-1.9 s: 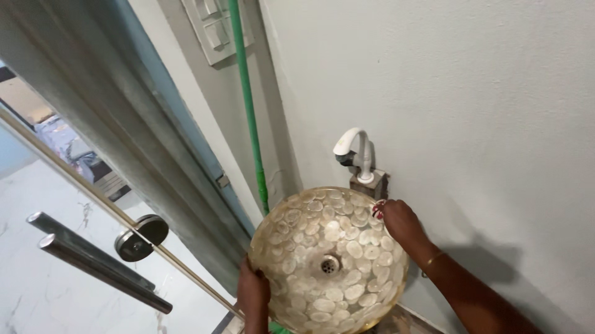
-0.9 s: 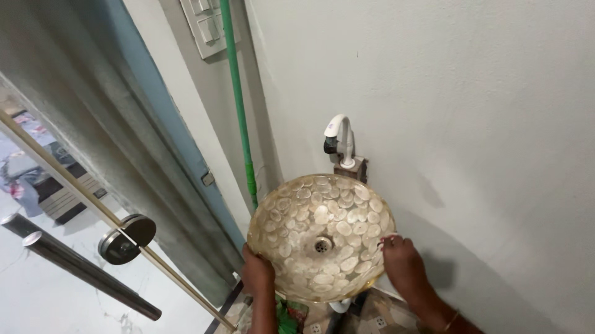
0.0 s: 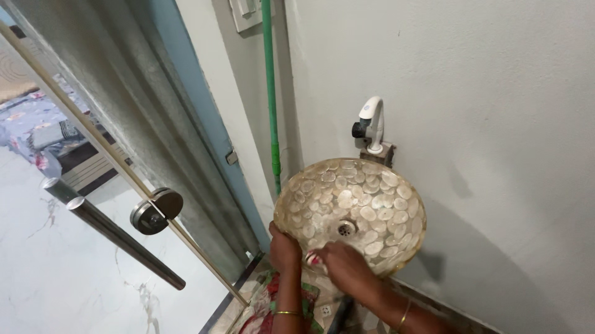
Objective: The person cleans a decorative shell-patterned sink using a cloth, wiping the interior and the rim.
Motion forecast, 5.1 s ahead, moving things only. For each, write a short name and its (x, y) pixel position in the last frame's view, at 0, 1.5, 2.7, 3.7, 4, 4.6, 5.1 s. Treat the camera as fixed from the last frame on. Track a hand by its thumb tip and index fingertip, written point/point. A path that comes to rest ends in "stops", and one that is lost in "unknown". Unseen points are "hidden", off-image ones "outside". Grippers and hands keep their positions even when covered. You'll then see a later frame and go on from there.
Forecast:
red, white and black striped cloth: (314, 259) (332, 277) (421, 218) (377, 166) (368, 165) (403, 185) (404, 245)
right hand: (328, 260)/(317, 256) (351, 289)/(334, 274) (437, 228)/(421, 220) (383, 168)/(377, 166) (374, 166)/(370, 162) (407, 182)/(407, 187) (405, 253)/(406, 246)

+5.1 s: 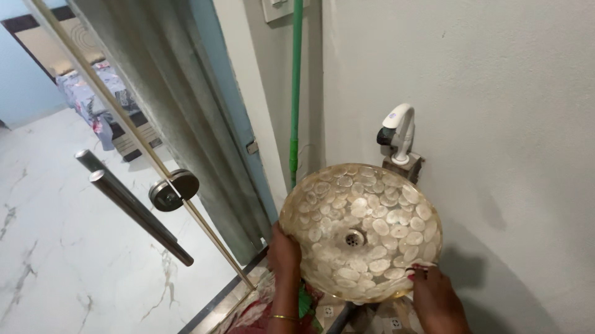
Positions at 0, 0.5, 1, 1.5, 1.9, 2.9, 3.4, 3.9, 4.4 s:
red, white and black striped cloth: (415, 272) (372, 287) (348, 288) (315, 272) (299, 253) (293, 205) (296, 202) (285, 221) (282, 220)
left hand: (288, 236)/(278, 222) (297, 247)/(287, 229) (300, 258)/(282, 246) (300, 253)/(290, 250) (287, 248)/(289, 251) (283, 235)/(282, 238) (290, 231)/(281, 237) stops
right hand: (414, 280)/(418, 272) (373, 299)/(378, 293) (356, 302)/(357, 296) (326, 277)/(317, 270) (301, 252)/(298, 257) (300, 207)/(290, 201) (301, 205)/(293, 199) (293, 220)/(283, 215) (290, 222)/(280, 216)

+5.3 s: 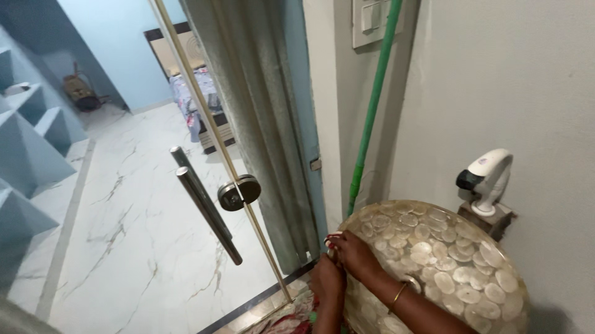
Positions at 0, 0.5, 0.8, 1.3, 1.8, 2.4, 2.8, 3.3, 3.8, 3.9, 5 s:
red, white and black striped cloth: (332, 241) (357, 210) (389, 201) (378, 204) (371, 206) (348, 220) (390, 199) (386, 203) (335, 246) (335, 238) (368, 205)
right hand: (337, 245)/(329, 238) (360, 213)/(355, 208) (394, 202)/(389, 198) (384, 205)/(379, 202) (377, 207)/(370, 203) (352, 223)/(346, 219) (392, 199)/(391, 203) (389, 204)/(385, 201) (338, 247)/(330, 242) (341, 239)/(335, 238) (372, 206)/(368, 205)

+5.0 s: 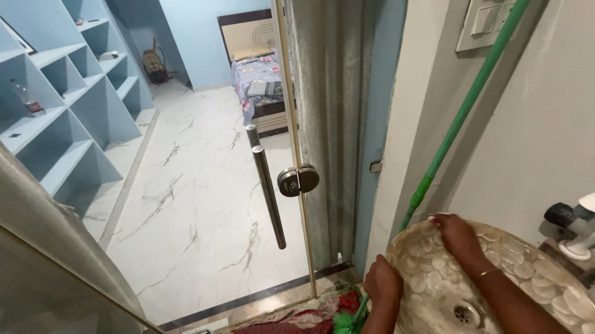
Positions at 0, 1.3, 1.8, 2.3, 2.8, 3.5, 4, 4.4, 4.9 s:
red, white and black striped cloth: (432, 220) (469, 216) (506, 229) outside outside outside outside outside (413, 282)
left hand: (395, 270)/(385, 267) (394, 267)/(385, 266) (394, 268)/(384, 267) (393, 270)/(387, 267) (398, 273)/(391, 272) (395, 279)/(388, 273) (395, 277)/(387, 274) (396, 276)/(388, 276) (383, 264)/(383, 274)
right hand: (438, 222)/(432, 219) (469, 219)/(471, 221) (503, 238)/(511, 238) (552, 286)/(556, 289) outside outside outside outside (420, 288)/(412, 282)

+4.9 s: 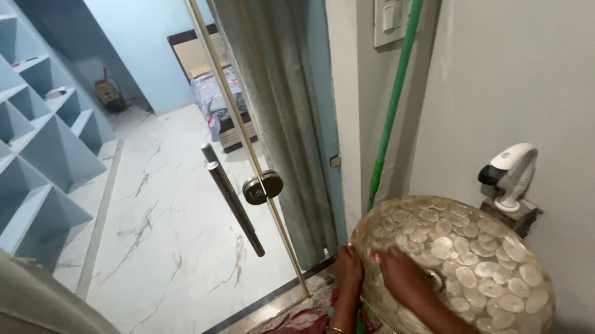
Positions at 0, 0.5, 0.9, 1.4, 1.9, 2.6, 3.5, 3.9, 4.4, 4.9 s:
red, white and black striped cloth: (374, 254) (368, 211) (356, 224) (379, 202) (357, 224) (357, 225) (359, 223) (387, 200) (441, 197) (514, 229)
left hand: (349, 244)/(352, 253) (364, 250)/(352, 251) (367, 253)/(350, 250) (362, 253)/(347, 248) (360, 253)/(346, 256) (352, 253)/(342, 252) (354, 255)/(339, 253) (372, 254)/(354, 224) (379, 270)/(356, 231) (384, 280)/(369, 241)
right hand: (380, 258)/(374, 255) (370, 219)/(362, 216) (357, 236)/(350, 232) (377, 211)/(371, 202) (357, 234)/(349, 230) (357, 236)/(348, 233) (358, 234)/(351, 230) (384, 211)/(377, 206) (433, 205)/(432, 198) (490, 223)/(497, 218)

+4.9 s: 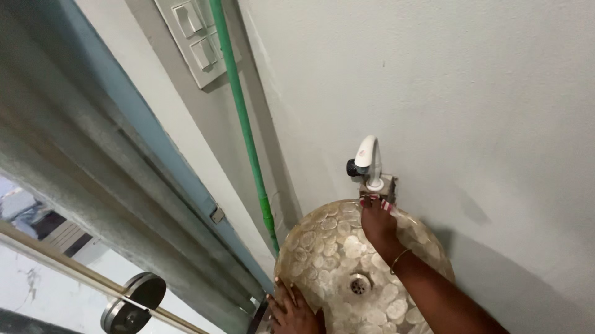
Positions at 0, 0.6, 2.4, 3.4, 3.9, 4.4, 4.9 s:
red, white and black striped cloth: (381, 202) (421, 221) (372, 329) outside outside outside (439, 333)
left hand: (323, 312)/(290, 285) (322, 310)/(300, 280) (321, 282)/(319, 269) outside/(346, 306) outside/(377, 323) outside/(379, 308) (379, 315)/(368, 294)
right hand: (365, 207)/(367, 200) (404, 222)/(408, 218) outside/(348, 330) outside outside outside outside

